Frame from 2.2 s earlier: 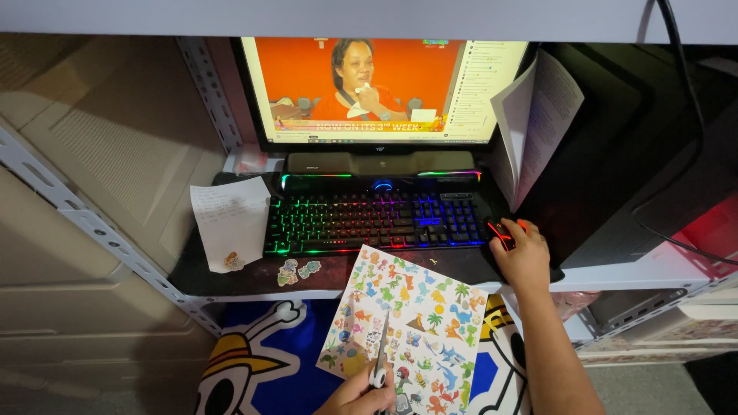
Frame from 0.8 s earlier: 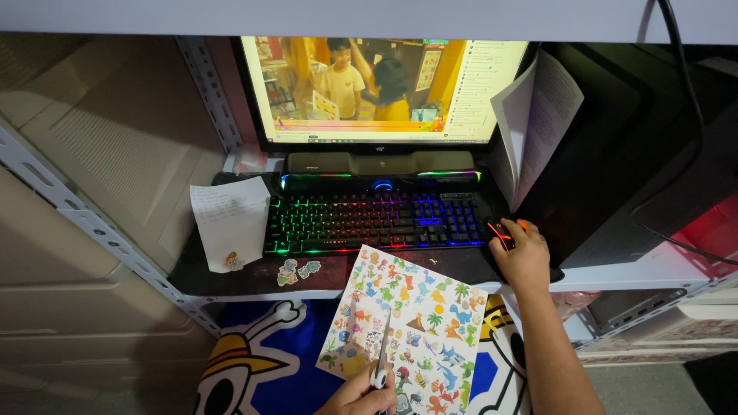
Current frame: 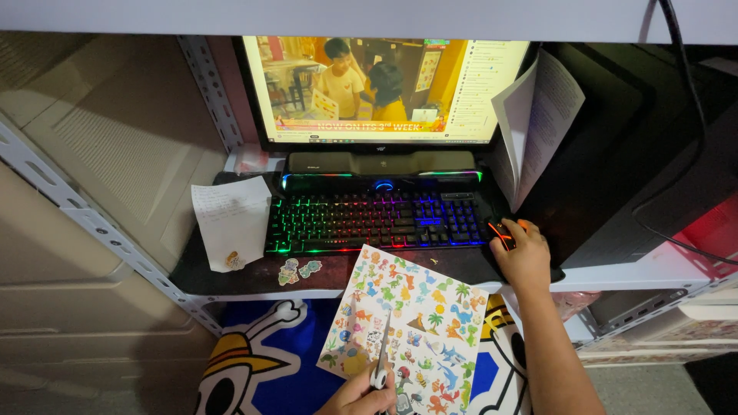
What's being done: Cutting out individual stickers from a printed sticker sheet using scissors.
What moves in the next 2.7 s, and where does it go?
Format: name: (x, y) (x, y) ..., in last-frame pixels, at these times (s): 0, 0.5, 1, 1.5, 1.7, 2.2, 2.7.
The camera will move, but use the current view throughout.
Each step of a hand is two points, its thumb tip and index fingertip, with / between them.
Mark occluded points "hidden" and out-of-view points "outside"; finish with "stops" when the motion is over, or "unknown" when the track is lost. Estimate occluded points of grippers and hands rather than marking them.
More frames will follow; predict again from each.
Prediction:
left hand: (392, 392)/(394, 396) (393, 391)/(396, 393) (393, 387)/(395, 391) (393, 385)/(396, 389) (393, 387)/(397, 390) (388, 390)/(396, 386) (376, 409)/(392, 374)
right hand: (497, 239)/(504, 219) (497, 240)/(504, 219) (498, 239)/(504, 218) (497, 239)/(505, 218) (497, 239)/(505, 218) (497, 234)/(509, 216) (442, 252)/(444, 234)

